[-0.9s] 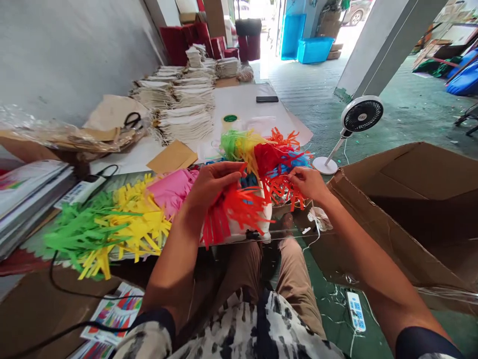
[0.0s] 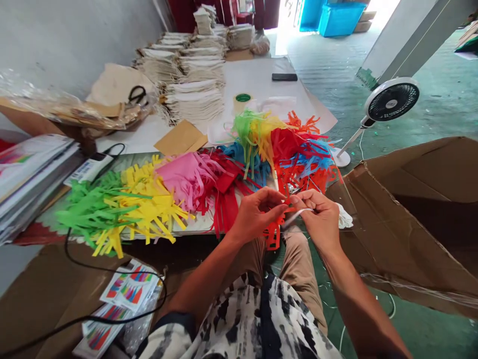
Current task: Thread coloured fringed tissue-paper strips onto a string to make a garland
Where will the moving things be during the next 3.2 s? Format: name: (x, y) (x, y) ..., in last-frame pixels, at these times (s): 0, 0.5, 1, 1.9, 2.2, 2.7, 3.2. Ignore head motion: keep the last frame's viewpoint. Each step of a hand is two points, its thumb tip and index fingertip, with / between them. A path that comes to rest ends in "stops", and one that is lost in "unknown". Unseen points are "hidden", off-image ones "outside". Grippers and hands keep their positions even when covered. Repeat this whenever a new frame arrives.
orange fringed tissue-paper strip: (275, 225) (268, 233) (267, 239) (274, 232) (273, 229) (272, 228) (270, 226)
white string: (299, 212) (307, 211) (289, 201) (280, 199) (281, 202) (278, 200) (274, 209)
left hand: (292, 210)/(288, 202) (276, 209)/(273, 211) (273, 212)/(272, 214) (267, 210)/(265, 211) (269, 210)/(265, 208) (269, 210)/(263, 208) (263, 206)/(260, 205)
right hand: (291, 197)/(292, 204) (279, 209)/(279, 206) (280, 211)/(277, 211) (272, 204)/(270, 209) (270, 203)/(268, 203) (270, 200)/(269, 207) (271, 213)/(263, 214)

